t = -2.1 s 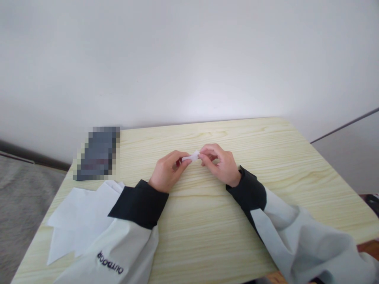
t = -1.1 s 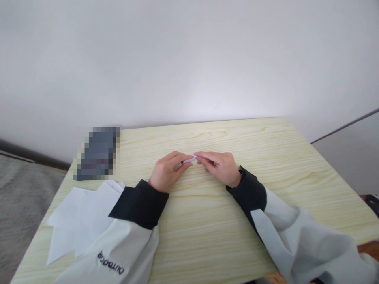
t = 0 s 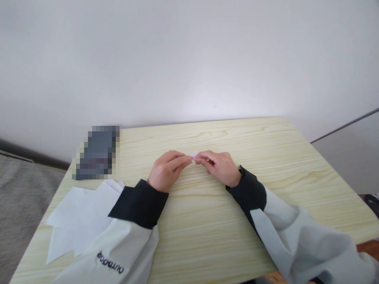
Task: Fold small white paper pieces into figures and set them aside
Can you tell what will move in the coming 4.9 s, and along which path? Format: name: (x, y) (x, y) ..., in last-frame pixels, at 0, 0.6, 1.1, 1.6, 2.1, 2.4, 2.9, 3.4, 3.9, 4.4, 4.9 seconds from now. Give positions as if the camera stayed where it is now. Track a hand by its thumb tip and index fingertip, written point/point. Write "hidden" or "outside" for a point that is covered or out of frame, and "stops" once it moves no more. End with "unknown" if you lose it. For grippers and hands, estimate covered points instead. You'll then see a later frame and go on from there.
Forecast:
small folded white paper: (194, 157) (190, 155) (191, 157) (187, 168) (186, 170) (186, 172) (187, 174) (188, 173) (188, 173) (193, 159) (194, 160)
left hand: (190, 162)/(193, 160) (186, 159)/(189, 150) (189, 162)/(191, 158) (191, 161)/(192, 164) (193, 161)/(191, 166) (194, 162)/(192, 167) (194, 165)/(193, 169) (194, 165)/(192, 169) (195, 166)/(193, 169) (192, 161)/(192, 161) (192, 162)/(192, 162)
right hand: (197, 160)/(194, 159) (202, 157)/(196, 156) (200, 157)/(199, 156) (198, 165)/(195, 164) (200, 167)/(194, 166) (198, 167)/(194, 167) (197, 167)/(196, 169) (200, 167)/(197, 171) (199, 167)/(197, 171) (204, 156)/(202, 161) (202, 157)/(200, 163)

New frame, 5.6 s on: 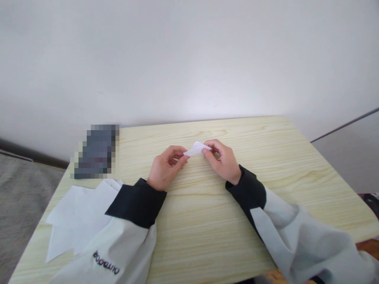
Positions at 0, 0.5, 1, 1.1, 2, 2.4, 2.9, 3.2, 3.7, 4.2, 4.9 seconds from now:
small folded white paper: (197, 148) (193, 151) (192, 152) (192, 152) (194, 152) (192, 156) (189, 155) (189, 156) (192, 153) (192, 155) (192, 157)
left hand: (189, 158)/(186, 153) (187, 155)/(184, 148) (186, 154)/(185, 154) (186, 154)/(185, 154) (185, 159)/(190, 157) (190, 160)/(189, 148) (190, 158)/(183, 155) (190, 159)/(188, 154) (187, 157)/(186, 154) (187, 156)/(188, 155) (190, 161)/(191, 159)
right hand: (205, 150)/(203, 149) (202, 153)/(199, 153) (198, 155)/(198, 157) (198, 157)/(199, 158) (202, 154)/(199, 150) (197, 160)/(197, 150) (197, 161)/(198, 154) (199, 158)/(198, 156) (201, 156)/(201, 150) (201, 158)/(200, 155) (200, 156)/(198, 156)

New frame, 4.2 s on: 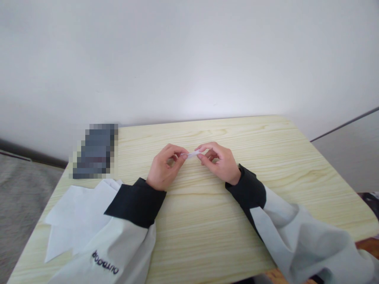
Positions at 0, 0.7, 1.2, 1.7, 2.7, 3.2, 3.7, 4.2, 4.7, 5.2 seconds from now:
right hand: (200, 157)/(200, 154) (199, 156)/(198, 156) (199, 157)/(197, 152) (198, 160)/(193, 156) (198, 158)/(197, 158) (200, 158)/(193, 157) (199, 159)/(193, 155) (197, 161)/(196, 161) (197, 159)/(196, 159) (199, 156)/(198, 156)

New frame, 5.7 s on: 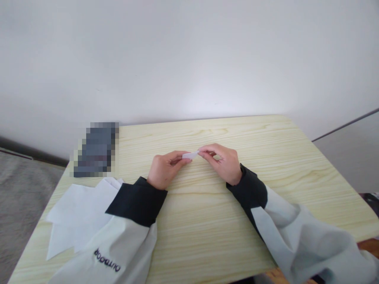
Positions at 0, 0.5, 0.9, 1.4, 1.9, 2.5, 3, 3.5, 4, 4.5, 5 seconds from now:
small folded white paper: (190, 155) (186, 163) (185, 163) (184, 164) (185, 165) (185, 165) (185, 164) (185, 166) (185, 166) (185, 166) (192, 160)
left hand: (193, 161)/(190, 155) (194, 159)/(193, 162) (195, 159)/(193, 162) (195, 162)/(193, 163) (196, 164)/(194, 166) (195, 163)/(193, 167) (195, 164)/(193, 167) (196, 165)/(194, 169) (195, 166)/(194, 169) (196, 165)/(194, 168) (195, 165)/(197, 155)
right hand: (201, 154)/(199, 152) (200, 162)/(193, 162) (201, 165)/(193, 162) (198, 164)/(199, 167) (197, 167)/(196, 169) (200, 166)/(196, 170) (198, 170)/(196, 170) (198, 169)/(197, 172) (199, 169)/(197, 172) (198, 170)/(197, 172) (203, 161)/(205, 165)

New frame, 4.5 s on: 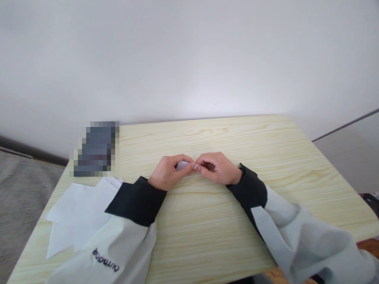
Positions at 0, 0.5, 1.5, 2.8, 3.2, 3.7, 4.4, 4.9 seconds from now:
small folded white paper: (185, 166) (192, 160) (195, 157) (196, 159) (196, 161) (195, 161) (192, 165) (191, 166)
left hand: (196, 164)/(194, 168) (195, 165)/(197, 154) (195, 165)/(197, 153) (193, 165)/(196, 153) (193, 166)/(195, 158) (191, 154)/(196, 157) (192, 157)/(195, 164) (192, 159)/(195, 163)
right hand: (198, 170)/(197, 172) (203, 160)/(205, 165) (199, 163)/(197, 162) (197, 158)/(201, 161) (195, 162)/(199, 162) (198, 161)/(198, 159) (200, 164)/(194, 162) (203, 165)/(195, 166)

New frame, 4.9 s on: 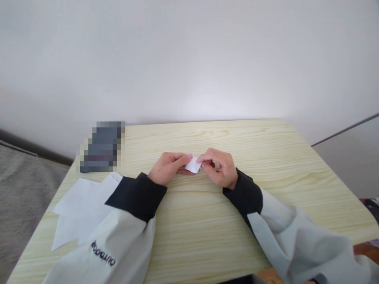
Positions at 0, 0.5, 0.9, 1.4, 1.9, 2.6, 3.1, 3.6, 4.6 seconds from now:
left hand: (194, 157)/(197, 162) (193, 157)/(199, 156) (193, 157)/(197, 156) (193, 157)/(197, 159) (199, 162)/(197, 160) (196, 158)/(195, 162) (195, 157)/(196, 159) (199, 164)/(197, 164) (195, 157)/(197, 166)
right hand: (204, 164)/(197, 165) (200, 161)/(202, 166) (197, 163)/(199, 167) (197, 163)/(200, 169) (199, 158)/(203, 168) stops

